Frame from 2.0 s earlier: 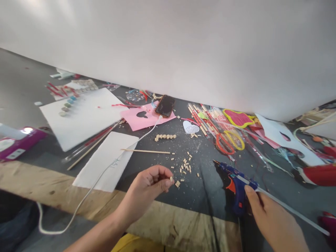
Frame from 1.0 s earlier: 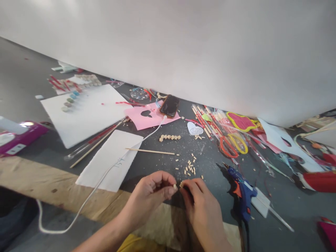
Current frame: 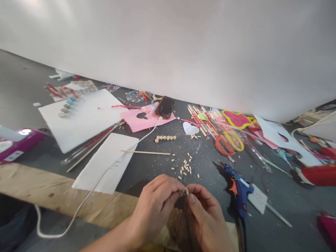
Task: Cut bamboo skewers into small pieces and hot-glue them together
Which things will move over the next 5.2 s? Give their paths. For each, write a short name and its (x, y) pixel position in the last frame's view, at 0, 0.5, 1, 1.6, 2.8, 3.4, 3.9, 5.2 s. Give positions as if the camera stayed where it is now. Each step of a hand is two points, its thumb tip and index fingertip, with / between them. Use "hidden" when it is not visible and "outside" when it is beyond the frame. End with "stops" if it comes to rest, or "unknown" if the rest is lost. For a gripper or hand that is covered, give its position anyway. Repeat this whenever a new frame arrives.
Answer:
small glued bundle of bamboo pieces: (187, 191) (190, 195) (192, 197) (190, 203) (189, 207) (189, 205) stops
left hand: (178, 189)/(184, 195) (183, 194)/(190, 197) (189, 196)/(186, 187) (192, 201)/(186, 187) (192, 200)/(187, 187) (190, 193)/(186, 187) (193, 198)/(187, 185) (193, 201)/(187, 187)
right hand: (188, 196)/(185, 192) (189, 197)/(185, 195) (194, 201)/(190, 197) (191, 206)/(187, 202) (189, 209)/(184, 204) (190, 208)/(186, 204) (190, 209)/(187, 201) (194, 208)/(190, 201)

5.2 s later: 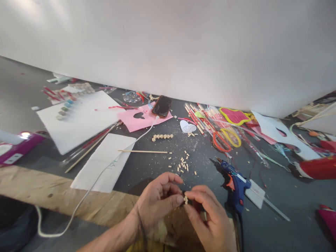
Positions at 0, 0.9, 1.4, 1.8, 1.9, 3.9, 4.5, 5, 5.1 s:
small glued bundle of bamboo pieces: (186, 200) (188, 191) stops
left hand: (188, 196)/(183, 184) (165, 169)/(172, 168) (177, 161)/(181, 164) (176, 163)/(178, 168) (175, 162)/(178, 168) (180, 175)/(179, 173) (179, 174)/(178, 173) (177, 175)/(176, 174) (176, 177)/(176, 176)
right hand: (189, 204)/(185, 197) (193, 196)/(190, 189) (235, 204)/(233, 197) (234, 195)/(241, 197) (233, 193)/(240, 199) unknown

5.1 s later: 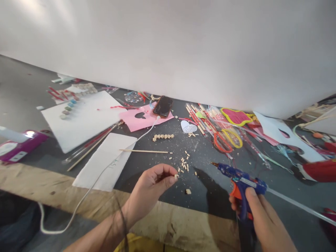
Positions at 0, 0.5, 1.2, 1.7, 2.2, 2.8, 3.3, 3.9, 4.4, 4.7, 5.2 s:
blue hot glue gun: (242, 182) (234, 178) stops
small glued bundle of bamboo pieces: (188, 191) (188, 191) (188, 191) (192, 196) (195, 198) (197, 195) (194, 201) (189, 201) (189, 200) (190, 202) (187, 204)
short bamboo skewer piece: (176, 176) (177, 183) (175, 184) (178, 189) (188, 198) (184, 196) (186, 199) hidden hidden hidden hidden
left hand: (176, 177)/(176, 176) (178, 184)/(177, 183) (174, 185)/(175, 185) (177, 190)/(178, 190) (182, 195)/(189, 199) (179, 194)/(184, 197) (181, 195)/(187, 201) (181, 197)/(190, 202) (181, 198)/(189, 201) (185, 200)/(186, 202) (188, 201)/(187, 208)
right hand: (244, 188)/(234, 194) (216, 193)/(214, 189) (192, 192)/(186, 187) (194, 197)/(193, 198) (195, 197)/(194, 198) (197, 197)/(198, 193) (195, 199)/(194, 200) (191, 199)/(189, 197) (188, 203)/(189, 197) (189, 205)/(191, 201) (188, 207)/(188, 206)

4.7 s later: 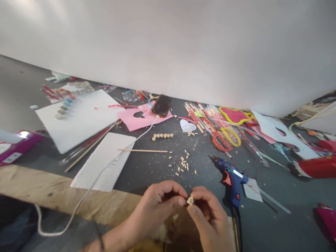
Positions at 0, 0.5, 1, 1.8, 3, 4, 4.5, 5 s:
left hand: (186, 198)/(186, 201) (189, 199)/(187, 207) (189, 201)/(187, 209) (191, 204)/(190, 207) (187, 197)/(184, 207) (189, 201)/(186, 204) (189, 202)/(185, 202) (188, 201)/(185, 202)
right hand: (189, 204)/(192, 200) (188, 205)/(189, 204) (189, 206)/(190, 203) (190, 207)/(189, 201) (188, 207)/(183, 199) (190, 204)/(187, 198) stops

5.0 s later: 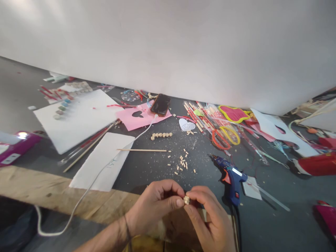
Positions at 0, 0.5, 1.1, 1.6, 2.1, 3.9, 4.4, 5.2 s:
blue hot glue gun: (232, 174) (232, 174) (232, 174) (232, 174) (233, 174) hidden (221, 188) (223, 177)
small glued bundle of bamboo pieces: (186, 200) (186, 190) (181, 190) stops
left hand: (187, 200)/(184, 200) (175, 189)/(179, 188) (169, 176)/(176, 175) (173, 172)/(175, 177) (168, 174)/(172, 179) (176, 176)/(176, 174) (175, 175)/(175, 174) (171, 181)/(173, 181)
right hand: (190, 204)/(187, 198) (190, 196)/(187, 188) (186, 195)/(182, 186) (236, 198)/(235, 195) (230, 185)/(236, 189) unknown

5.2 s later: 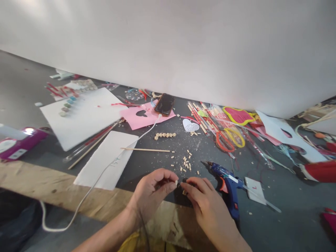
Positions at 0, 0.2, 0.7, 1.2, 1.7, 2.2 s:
small glued bundle of bamboo pieces: (184, 192) (183, 191) (189, 193) (190, 196) (192, 200) (192, 201)
short bamboo skewer piece: (176, 182) (176, 182) (185, 192) hidden hidden hidden
left hand: (175, 183)/(177, 183) (174, 183)/(176, 183) (180, 190)/(186, 194) (184, 192)/(190, 199) (185, 196)/(194, 202) (184, 195)/(191, 203)
right hand: (194, 193)/(179, 184) (190, 192)/(181, 190) (190, 197)/(187, 198) (190, 199)/(188, 202) (192, 202)/(190, 199) (194, 205)/(191, 200)

